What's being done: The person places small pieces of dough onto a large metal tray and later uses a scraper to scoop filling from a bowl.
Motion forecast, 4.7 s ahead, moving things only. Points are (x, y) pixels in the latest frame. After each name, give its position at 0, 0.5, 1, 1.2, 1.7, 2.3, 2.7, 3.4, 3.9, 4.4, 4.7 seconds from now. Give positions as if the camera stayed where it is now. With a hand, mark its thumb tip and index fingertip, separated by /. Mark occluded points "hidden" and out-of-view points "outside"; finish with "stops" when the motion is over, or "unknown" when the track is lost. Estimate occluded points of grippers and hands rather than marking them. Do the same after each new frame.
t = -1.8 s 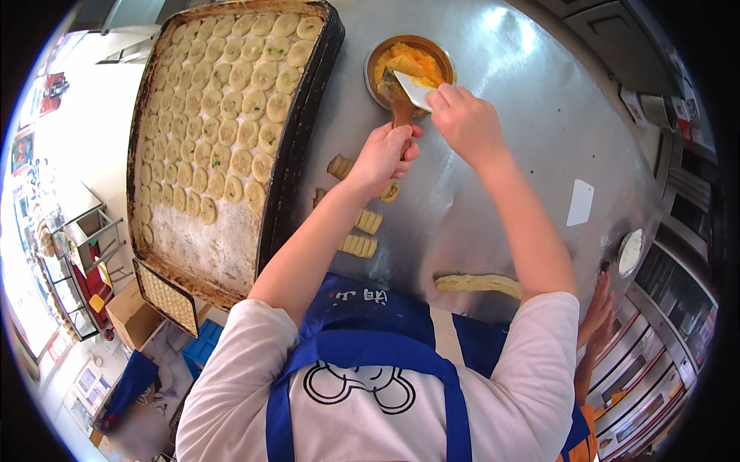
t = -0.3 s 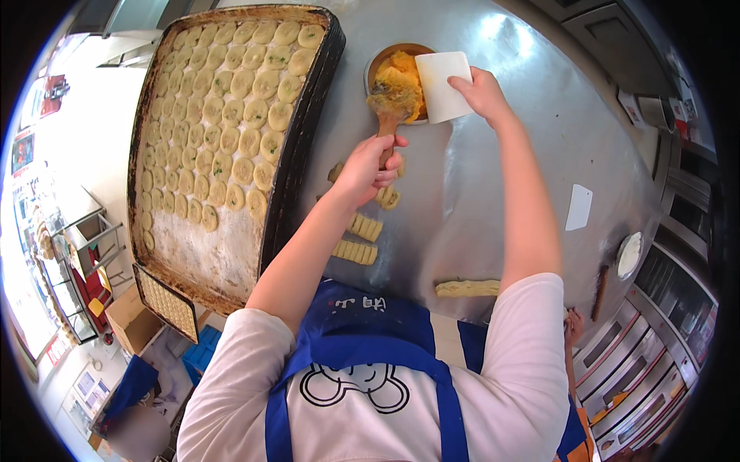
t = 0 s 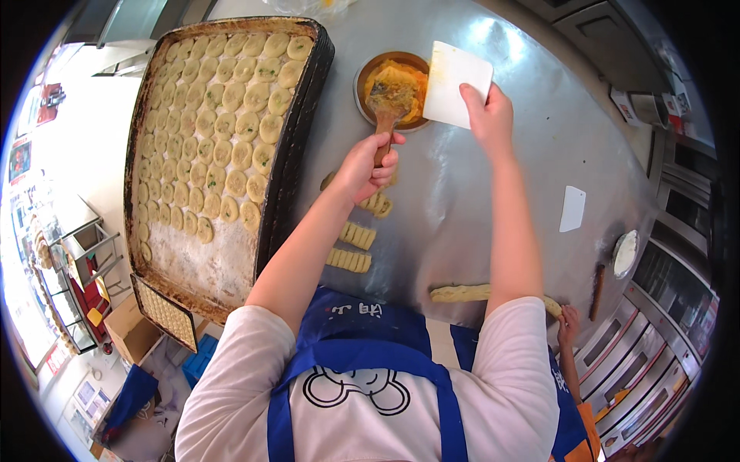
white plastic dough scraper: (457, 85) (404, 117) (409, 98) (412, 99) (424, 90) (453, 117) (448, 115) (387, 151) (425, 94) (372, 246) (294, 194)
left hand: (383, 135)/(397, 142) (380, 123)/(380, 124) (377, 124)/(381, 124) (372, 124)/(378, 122) (381, 130)/(386, 130) (389, 138)/(401, 149) (371, 150)/(378, 154) (350, 294)/(355, 273) (301, 315)/(304, 297) (311, 308)/(320, 290) (303, 329)/(315, 313)
right hand: (460, 91)/(462, 85) (417, 145)/(411, 120) (422, 124)/(419, 104) (426, 120)/(422, 104) (435, 109)/(434, 101) (460, 113)/(459, 111) (458, 108)/(458, 106) (409, 160)/(404, 149) (433, 92)/(440, 102) (386, 245)/(388, 239) (301, 205)/(306, 187)

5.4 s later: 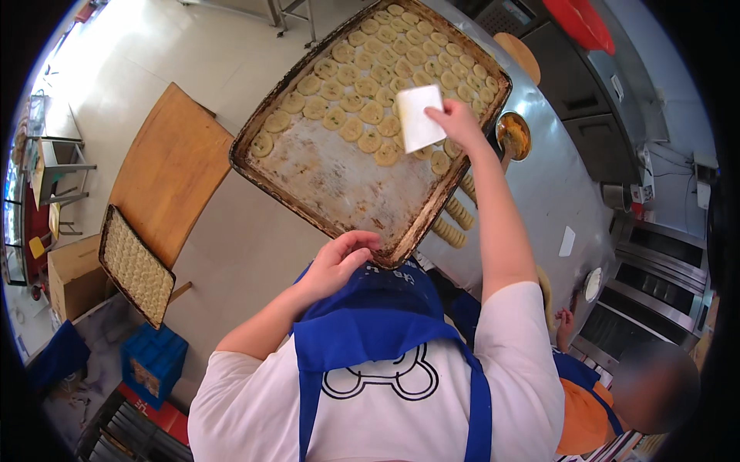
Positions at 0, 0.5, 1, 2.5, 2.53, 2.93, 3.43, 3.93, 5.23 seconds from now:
white plastic dough scraper: (421, 117) (396, 105) (400, 125) (447, 245) (451, 246) (468, 198) stops
sliced dough log: (449, 232) (449, 232) (449, 232) (447, 234) (450, 237) (421, 256) (331, 235) (319, 229) (302, 175)
left hand: (366, 252)/(377, 238) (364, 245)/(377, 230) (373, 240)/(388, 226) (440, 207)/(465, 227) (442, 208)/(469, 229) (409, 223)/(455, 242) (317, 192)/(370, 226) (332, 189)/(352, 231) (293, 129)/(327, 162)
right hand: (424, 107)/(429, 113) (397, 124)/(398, 104) (414, 124)/(416, 128) (465, 267)/(470, 255) (471, 268)/(476, 256) (464, 250)/(469, 220) (366, 246)/(366, 222) (355, 248)/(354, 233) (412, 143)/(430, 131)

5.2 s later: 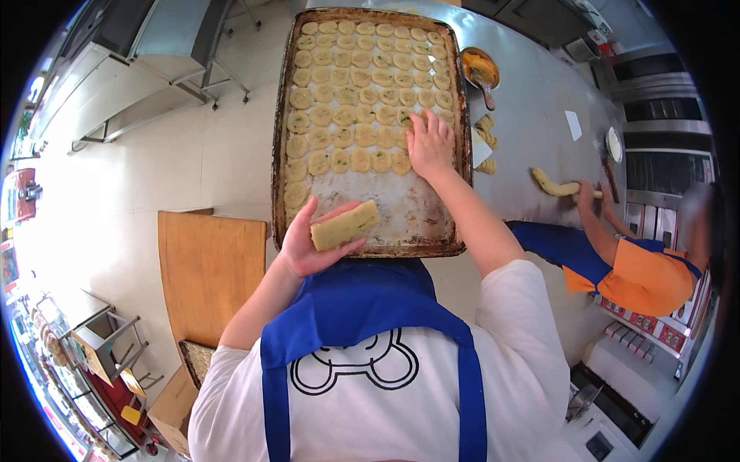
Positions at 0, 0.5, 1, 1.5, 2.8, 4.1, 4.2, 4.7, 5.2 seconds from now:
sliced dough log: (345, 225) (344, 232) (341, 222) (331, 222) (328, 230) (350, 241) (351, 241) (352, 237) (349, 225)
small round dough slice: hidden hidden (371, 209) (390, 197) (393, 196) (443, 158) stops
left hand: (314, 196)/(359, 203) (310, 205)/(358, 209) (311, 194)/(361, 204) (293, 198)/(342, 200) (299, 209)/(338, 211) (324, 221)/(360, 221) (324, 221)/(361, 221) (327, 216)/(363, 218) (316, 198)/(365, 208)
right hand: (407, 134)/(414, 115) (406, 121)/(420, 98) (372, 214)/(363, 195) (384, 199)/(387, 181) (398, 199)/(406, 191) (452, 155)/(450, 152) (454, 154)/(452, 150) (445, 165)/(442, 153) (380, 219)/(368, 200)

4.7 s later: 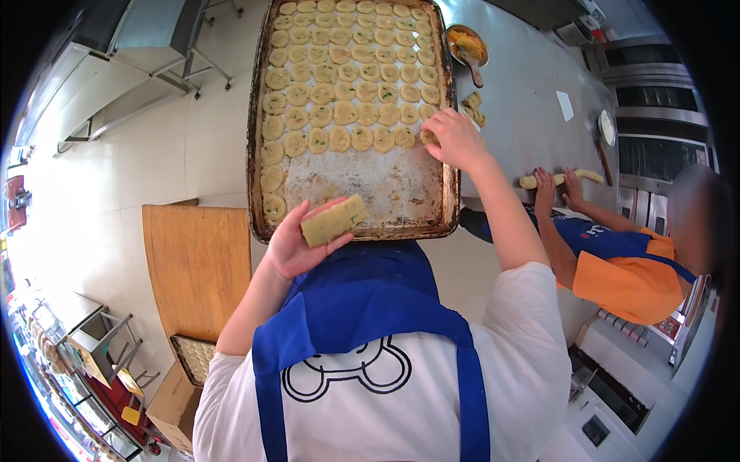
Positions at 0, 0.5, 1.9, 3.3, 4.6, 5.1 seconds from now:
sliced dough log: (333, 221) (329, 208) (249, 212) (303, 210) (273, 216) (272, 218)
small round dough slice: hidden (358, 196) hidden (295, 170) stops
small round dough slice: hidden hidden hidden (323, 197) hidden (320, 167)
left hand: (306, 199)/(345, 200) (295, 180)/(346, 189) (204, 203)/(256, 189) (278, 191)/(312, 188) (238, 206)/(277, 193) (243, 208)/(276, 194)
right hand: (431, 143)/(428, 131) (361, 200)/(349, 181) (283, 147)/(282, 121) (325, 195)/(320, 188) (299, 136)/(306, 104) (318, 162)/(332, 160)

